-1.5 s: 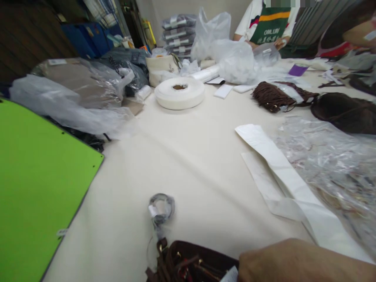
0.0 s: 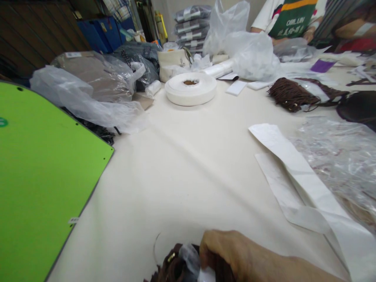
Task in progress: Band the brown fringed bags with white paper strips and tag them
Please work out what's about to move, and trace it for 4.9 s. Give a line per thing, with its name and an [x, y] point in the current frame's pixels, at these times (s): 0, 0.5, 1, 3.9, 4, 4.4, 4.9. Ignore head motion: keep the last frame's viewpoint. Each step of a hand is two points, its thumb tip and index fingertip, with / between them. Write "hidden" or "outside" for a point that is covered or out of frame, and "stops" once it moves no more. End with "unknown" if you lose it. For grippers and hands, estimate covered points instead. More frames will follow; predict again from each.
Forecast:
brown fringed bag: [185, 268] [183, 268] outside hidden hidden outside outside
white paper strip: [308, 208] [308, 208] [308, 208] outside outside outside outside
coiled strap in plastic wrap: [189, 257] [185, 267] [187, 258] hidden hidden hidden hidden
right hand: outside/[205, 276] outside/[196, 272] [236, 237]/[227, 222] [356, 251]/[363, 263] [370, 267]/outside outside outside

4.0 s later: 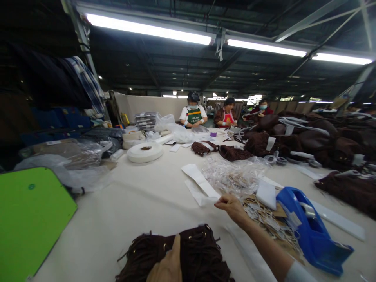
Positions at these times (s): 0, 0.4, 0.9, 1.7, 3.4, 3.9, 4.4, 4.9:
brown fringed bag: hidden [180, 255] [178, 251] [178, 254] hidden [163, 260] [170, 254] [171, 228]
white paper strip: [235, 231] [242, 237] [242, 232] [242, 204] hidden [183, 199] stops
white paper strip: hidden hidden hidden hidden hidden [230, 218] [230, 218] [222, 207]
right hand: [215, 205]/[219, 207] [216, 206]/[226, 209] [226, 196]/[230, 202] [231, 150]/[233, 155] unknown

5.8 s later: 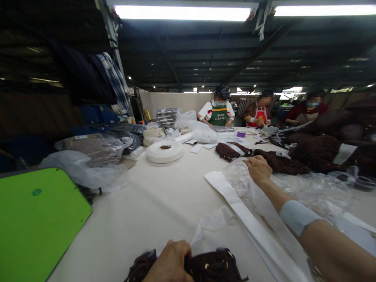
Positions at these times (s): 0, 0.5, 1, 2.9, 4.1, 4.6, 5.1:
brown fringed bag: [188, 268] outside outside outside outside outside outside
white paper strip: [210, 225] [210, 225] [179, 222] outside outside outside outside
white paper strip: [261, 200] [264, 216] stops
left hand: outside/[188, 272] outside/[190, 270] outside/[191, 279] outside outside outside outside
right hand: [243, 161]/[245, 165] [209, 201]/[218, 211] [176, 216]/[179, 214] unknown

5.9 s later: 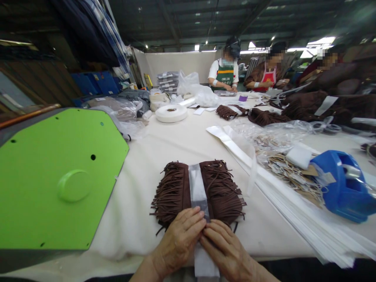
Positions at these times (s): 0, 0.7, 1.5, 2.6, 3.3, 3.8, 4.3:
white paper strip: [199, 196] [198, 199] hidden hidden hidden [201, 190] [200, 187]
white foam sheet: hidden hidden hidden hidden outside outside [206, 230]
left hand: [198, 234]/[207, 224] [190, 242]/[208, 226] unknown
right hand: [214, 249]/[198, 240] [224, 275]/[211, 269] [204, 246]/[205, 244] unknown

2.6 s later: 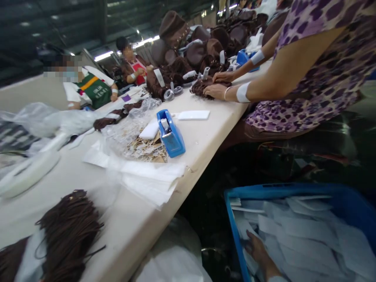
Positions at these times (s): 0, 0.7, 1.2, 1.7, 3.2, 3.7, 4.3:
brown fringed bag: hidden hidden outside outside outside [9, 281] outside
white paper strip: hidden hidden outside outside outside [9, 275] outside
white foam sheet: hidden [241, 205] outside outside hidden hidden hidden

